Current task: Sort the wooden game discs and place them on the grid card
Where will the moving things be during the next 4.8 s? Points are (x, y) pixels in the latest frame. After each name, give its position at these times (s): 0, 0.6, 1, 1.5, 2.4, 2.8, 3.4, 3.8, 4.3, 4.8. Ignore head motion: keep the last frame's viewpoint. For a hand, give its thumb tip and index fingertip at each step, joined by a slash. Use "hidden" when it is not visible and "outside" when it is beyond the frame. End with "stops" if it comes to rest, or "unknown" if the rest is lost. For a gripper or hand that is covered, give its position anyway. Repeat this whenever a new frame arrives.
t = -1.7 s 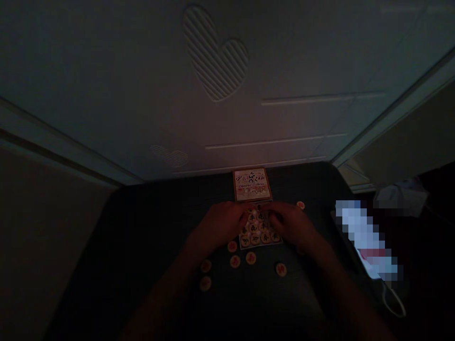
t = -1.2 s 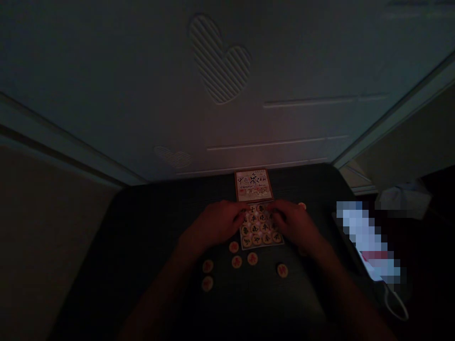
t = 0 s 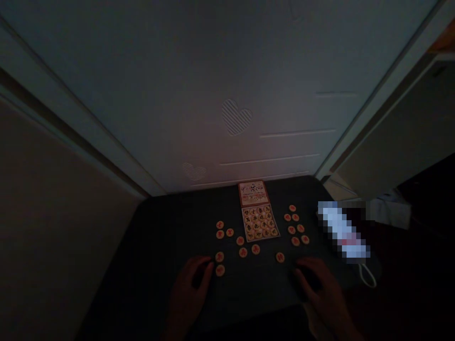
round wooden disc with red character: (280, 257) (279, 257) (279, 256) (280, 254) (246, 212) stops
left hand: (212, 266)/(212, 259) (217, 279)/(215, 271) (216, 241)/(216, 240) (217, 206)/(218, 207) (218, 209)/(219, 209) stops
right hand: (300, 273)/(298, 263) (282, 266)/(280, 255) (282, 264)/(280, 256) (281, 260)/(280, 254) (248, 215)/(247, 211) stops

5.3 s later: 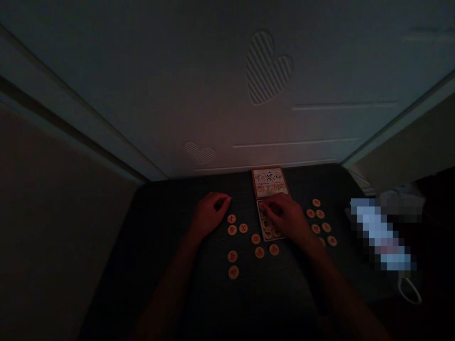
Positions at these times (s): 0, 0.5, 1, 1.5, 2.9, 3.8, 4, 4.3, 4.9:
round wooden disc with red character: (243, 228) (242, 229) (242, 228) (244, 222) (250, 208) (272, 205) (269, 213) stops
left hand: (230, 201)/(230, 201) (229, 200)/(230, 200) (229, 200)/(230, 200) (229, 200)/(230, 200) (249, 212)/(246, 207) (218, 193)/(218, 192) stops
right hand: (266, 207)/(263, 205) (244, 233)/(243, 232) (244, 232)/(246, 232) (246, 228)/(246, 223) (255, 216)/(252, 210) (275, 207)/(272, 206) (272, 215)/(270, 214) (269, 214)/(272, 218) (269, 211)/(269, 212)

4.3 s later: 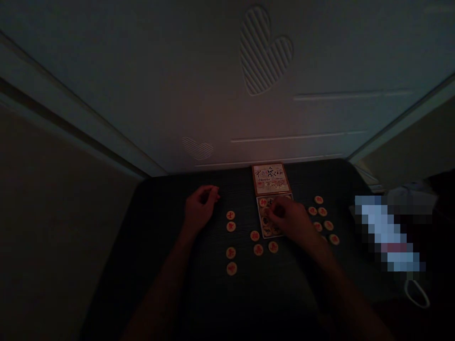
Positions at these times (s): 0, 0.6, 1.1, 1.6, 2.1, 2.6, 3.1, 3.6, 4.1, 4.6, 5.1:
round wooden disc with red character: (230, 215) (230, 215) (230, 215) (230, 215) (230, 215) (230, 215) (227, 204) (250, 211) (251, 215) (270, 202) (273, 201)
left hand: (217, 189)/(217, 189) (218, 190)/(219, 191) (218, 190)/(219, 190) (218, 190)/(219, 191) (222, 195)/(223, 194) (233, 216)/(234, 211) (231, 208)/(230, 203) (248, 211)/(249, 206) (248, 214)/(248, 211) (232, 198)/(233, 199) (228, 195)/(228, 197)
right hand: (268, 211)/(271, 215) (268, 208)/(269, 209) (269, 209)/(264, 202) (267, 215)/(260, 204) (267, 212)/(263, 204) (272, 205)/(267, 202) (263, 211)/(257, 210) (254, 220)/(249, 211) (251, 224)/(249, 212) (271, 211)/(267, 200) (274, 208)/(270, 198)

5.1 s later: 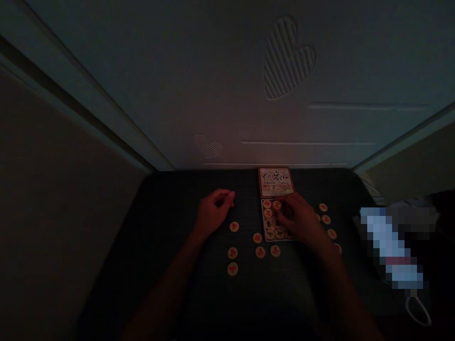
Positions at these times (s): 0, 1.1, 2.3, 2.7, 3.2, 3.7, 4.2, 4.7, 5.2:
left hand: (234, 195)/(234, 197) (234, 195)/(233, 196) (236, 194)/(234, 193) (268, 274)/(271, 271) (273, 300)/(279, 299) (233, 283)/(229, 266) (246, 260)/(254, 250) (260, 247)/(265, 246) (260, 252)/(264, 245)
right hand: (279, 212)/(275, 201) (277, 209)/(274, 201) (297, 221)/(292, 220) (303, 270)/(296, 266) (295, 274)/(289, 269) (293, 273)/(289, 269) stops

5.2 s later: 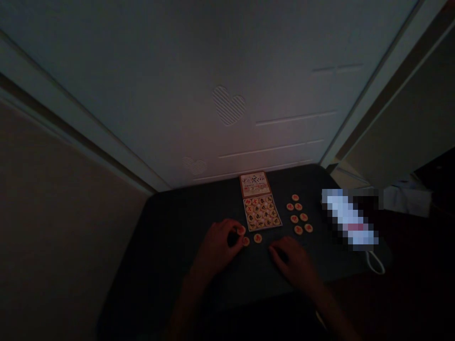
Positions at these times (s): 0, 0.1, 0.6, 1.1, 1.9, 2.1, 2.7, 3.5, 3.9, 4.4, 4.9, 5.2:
round wooden disc with red character: (241, 230) (246, 239) (268, 257) (270, 253) (270, 252) (269, 252) (268, 250) (269, 253) (270, 253) (261, 222) (252, 219) (251, 218)
left hand: (241, 239)/(243, 233) (246, 246)/(249, 238) (270, 262)/(270, 254) (269, 259)/(270, 253) (270, 256)/(269, 252) (269, 256)/(269, 252) (268, 255)/(269, 251) (266, 254)/(268, 251) (265, 254)/(268, 251) (260, 252)/(262, 249) stops
right hand: (273, 251)/(270, 251) (273, 251)/(270, 250) (274, 257)/(272, 256) (272, 258)/(272, 255) (272, 260)/(269, 250) (271, 259)/(266, 250) (272, 255)/(266, 248) (270, 261)/(267, 249) (270, 260)/(268, 248) (263, 229)/(259, 217) (253, 223)/(252, 218) (253, 222)/(253, 219)

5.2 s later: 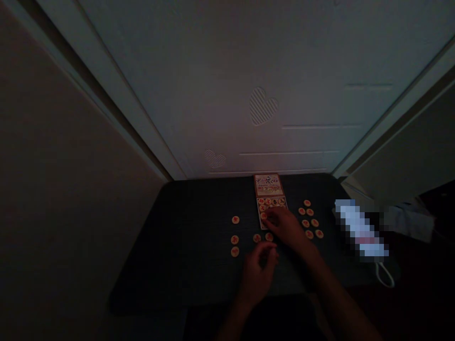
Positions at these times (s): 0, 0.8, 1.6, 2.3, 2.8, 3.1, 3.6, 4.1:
round wooden disc with red character: (307, 203) (307, 203) (307, 203) (308, 202) (304, 198) (289, 233) (280, 247) (281, 247)
left hand: (275, 250)/(276, 247) (276, 250)/(278, 250) (283, 257)/(285, 256) (284, 259)/(287, 258) (284, 258)/(287, 259) (277, 250)/(279, 244) stops
right hand: (266, 220)/(266, 217) (297, 243)/(294, 239) (298, 254)/(294, 252) (306, 205)/(308, 201) (302, 195)/(304, 192) (292, 240)/(288, 230) (286, 260)/(281, 250) (285, 254)/(282, 248)

